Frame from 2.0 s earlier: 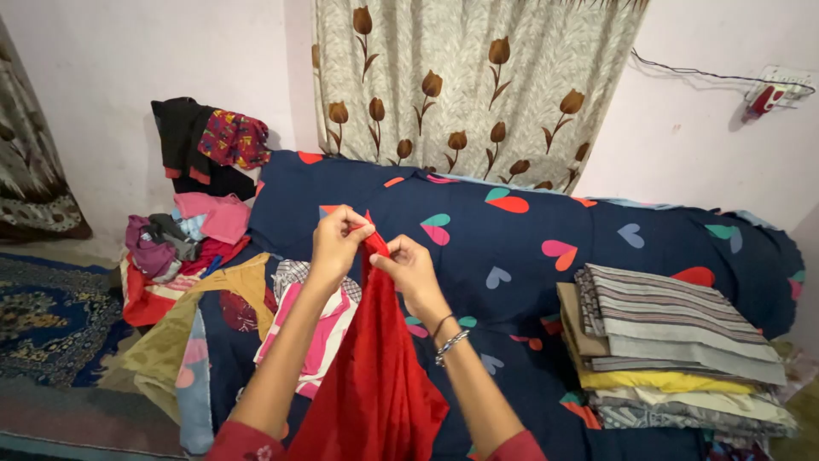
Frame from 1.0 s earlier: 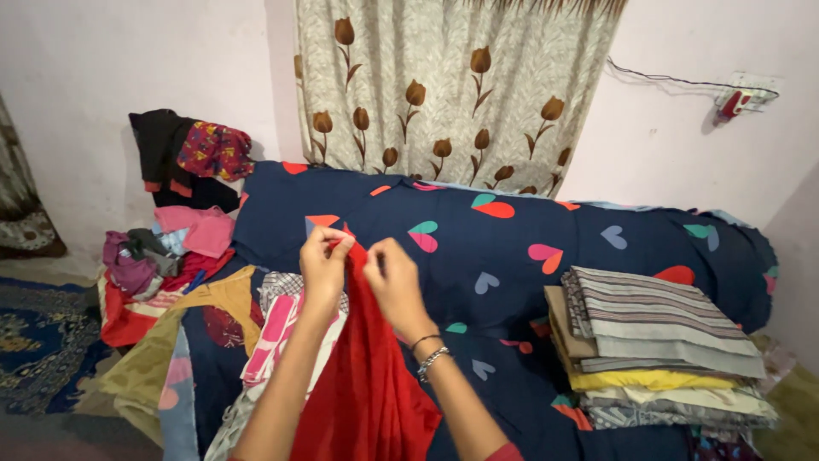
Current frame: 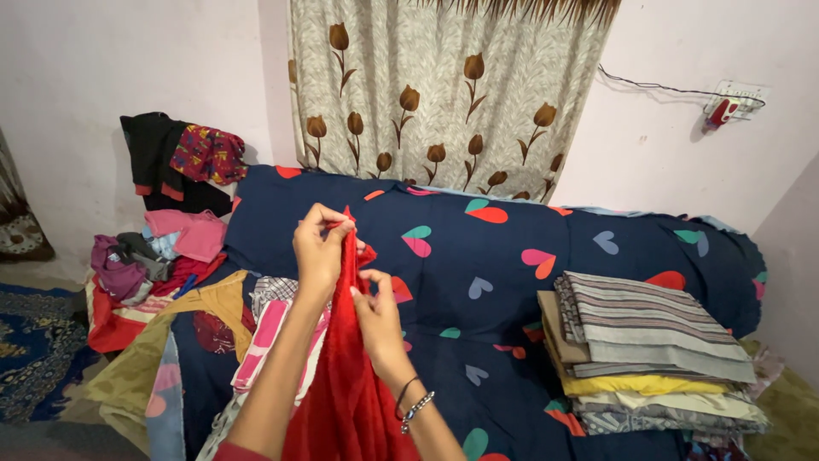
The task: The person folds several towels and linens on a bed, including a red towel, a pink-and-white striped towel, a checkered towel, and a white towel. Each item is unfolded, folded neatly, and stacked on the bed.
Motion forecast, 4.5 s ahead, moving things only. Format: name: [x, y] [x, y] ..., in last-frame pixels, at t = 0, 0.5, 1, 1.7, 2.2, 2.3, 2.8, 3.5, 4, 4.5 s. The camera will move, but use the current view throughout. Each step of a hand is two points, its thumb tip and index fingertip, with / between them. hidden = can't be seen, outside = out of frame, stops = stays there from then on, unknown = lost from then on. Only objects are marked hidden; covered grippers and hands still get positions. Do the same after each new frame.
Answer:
red towel: [346, 371] [349, 379] [351, 384] [331, 373] [331, 385] [333, 386] [330, 392] [335, 370] [350, 354] [369, 377]
left hand: [350, 219]/[344, 222] [357, 231]/[350, 231] [341, 214]/[335, 214] [330, 203]/[326, 204] [351, 222]/[347, 220] [349, 223]/[344, 221] [355, 225]/[354, 226] [275, 210]/[271, 210] [250, 205]/[237, 202] [387, 278]/[384, 260]
right hand: [356, 293]/[359, 281] [346, 302]/[358, 313] [377, 316]/[379, 322] [344, 345]/[351, 324] [358, 314]/[374, 270] [359, 322]/[376, 274] [355, 329]/[348, 315] [371, 318]/[382, 323] [390, 293]/[406, 294] [392, 256]/[388, 269]

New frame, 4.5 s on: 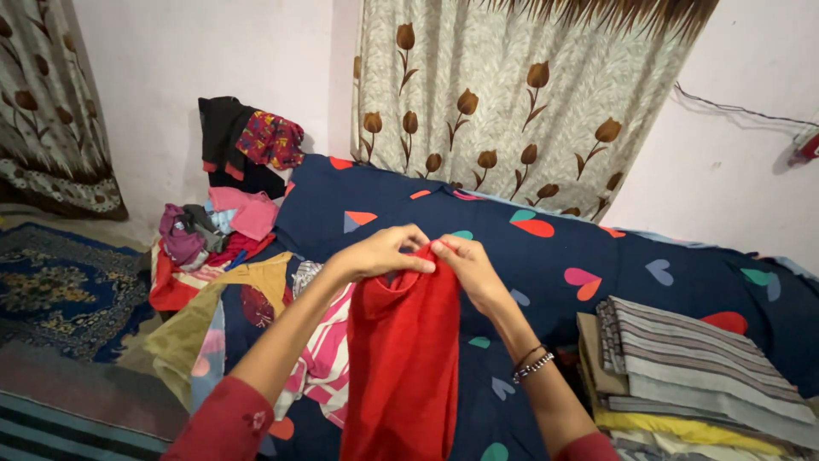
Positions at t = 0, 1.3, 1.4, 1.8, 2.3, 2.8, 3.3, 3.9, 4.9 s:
red towel: [403, 359] [394, 331] [395, 334] [397, 339] [395, 342] [410, 332] [396, 324] stops
left hand: [430, 265]/[428, 248] [401, 214]/[420, 212] [406, 222]/[426, 219] [411, 219]/[428, 221] [414, 218]/[433, 219] [405, 215]/[425, 216] [394, 215]/[409, 213] [390, 225]/[402, 223] [385, 239]/[401, 237]
right hand: [437, 245]/[431, 258] [426, 274]/[414, 269] [420, 252]/[410, 252] [411, 253]/[425, 270] [432, 245]/[440, 236] [468, 262]/[468, 258] [425, 251]/[438, 240] [394, 255]/[404, 249] [413, 262]/[410, 287]

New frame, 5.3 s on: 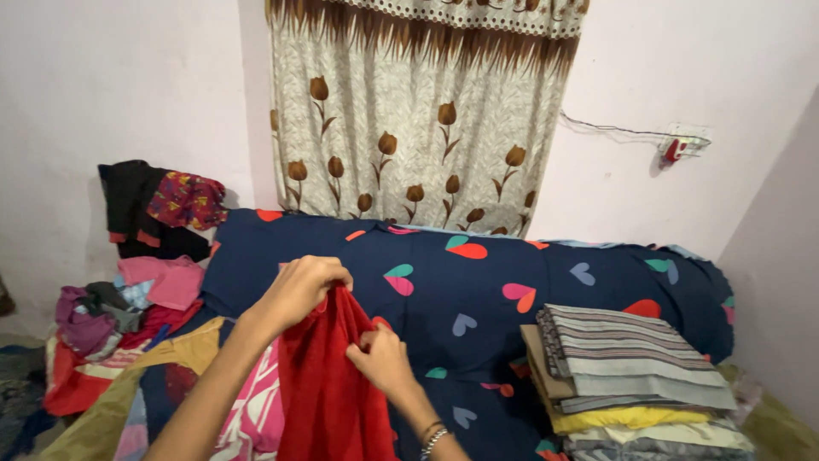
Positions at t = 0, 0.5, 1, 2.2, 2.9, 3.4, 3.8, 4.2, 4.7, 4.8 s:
red towel: [330, 391] [335, 393] [337, 395] [359, 379] [352, 386] [364, 388] [366, 377] [359, 361] [352, 353] [353, 351]
left hand: [321, 284]/[344, 282] [342, 285]/[351, 280] [348, 304]/[358, 300] [367, 290]/[372, 271] [363, 316]/[353, 303] [367, 316]/[359, 317] [358, 291]/[376, 276] [360, 297]/[381, 278] [351, 285]/[373, 267] [353, 277]/[381, 259]
right hand: [348, 345]/[367, 352] [344, 299]/[344, 302] [359, 313]/[370, 316] [371, 283]/[363, 272] [378, 295]/[370, 286] [376, 292]/[373, 287] [394, 308]/[388, 300] [391, 335]/[395, 331] [384, 382]/[396, 352] [387, 393]/[398, 365]

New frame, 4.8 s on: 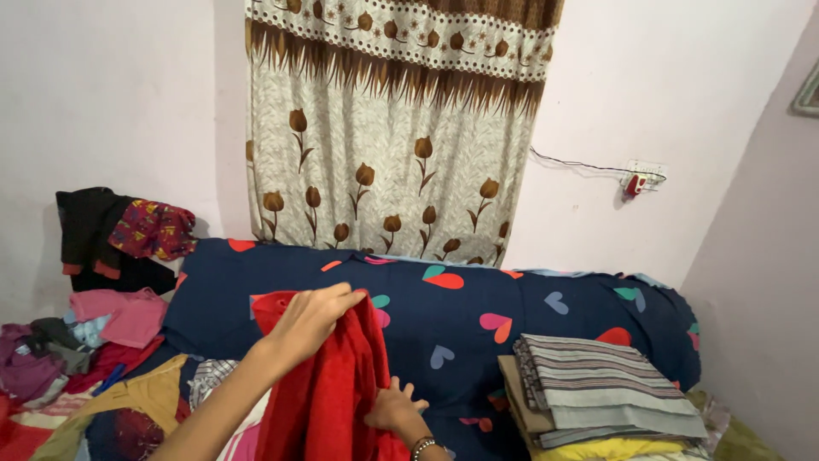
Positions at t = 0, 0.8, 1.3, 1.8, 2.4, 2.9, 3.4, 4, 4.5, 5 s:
red towel: [330, 388] [310, 388] [247, 406] [275, 415] [272, 444] [341, 445] [348, 431] outside outside outside
left hand: [333, 308]/[362, 290] [189, 309]/[199, 299] [254, 277]/[274, 267] [225, 255]/[256, 244] [154, 306]/[174, 301] [101, 269]/[99, 270] outside [238, 275]/[254, 270] [255, 280]/[262, 259] [266, 324]/[265, 316]
right hand: [364, 432]/[375, 402] [452, 324]/[453, 320] [391, 366]/[383, 354] outside [445, 393]/[452, 379] [521, 304]/[521, 310] [552, 297]/[546, 297] [287, 318]/[277, 313] [278, 334]/[271, 308] [289, 321]/[280, 313]

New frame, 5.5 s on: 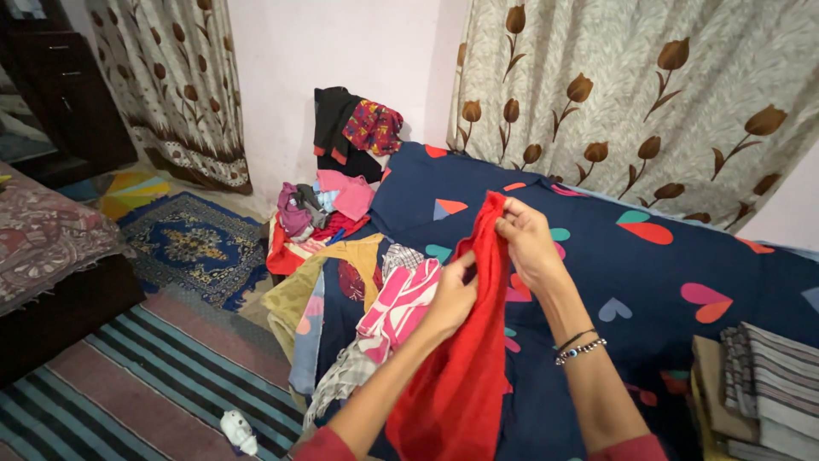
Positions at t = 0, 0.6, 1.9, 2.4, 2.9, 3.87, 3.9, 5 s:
red towel: [461, 352] [478, 339] [519, 311] [554, 318] [595, 234] [566, 242] [564, 243] [554, 279]
left hand: [486, 271]/[494, 253] [452, 327]/[442, 292] [424, 216]/[434, 204] [454, 217]/[457, 211] [515, 148]/[512, 132] [535, 197]/[531, 181] [533, 200]/[526, 184] [485, 344]/[478, 344]
right hand: [494, 220]/[486, 206] [586, 188]/[589, 183] [714, 269]/[728, 265] [745, 271]/[755, 268] [751, 195]/[766, 191] [602, 211]/[621, 205] [602, 213]/[622, 206] [570, 357]/[574, 363]

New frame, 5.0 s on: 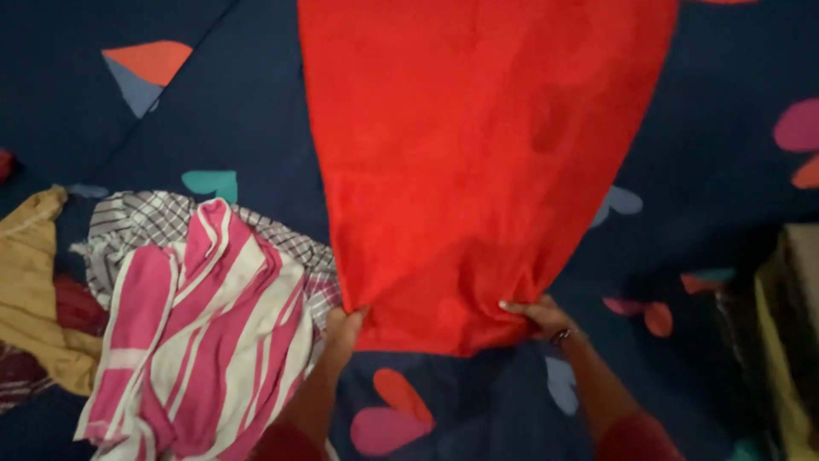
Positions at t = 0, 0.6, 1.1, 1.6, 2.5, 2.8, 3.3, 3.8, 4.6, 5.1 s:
red towel: [463, 147] [455, 380] hidden outside [471, 419] [464, 406] [481, 442] [482, 344] [478, 394] [534, 408]
left hand: [365, 311]/[357, 306] outside unknown
right hand: [503, 309]/[511, 293] outside unknown

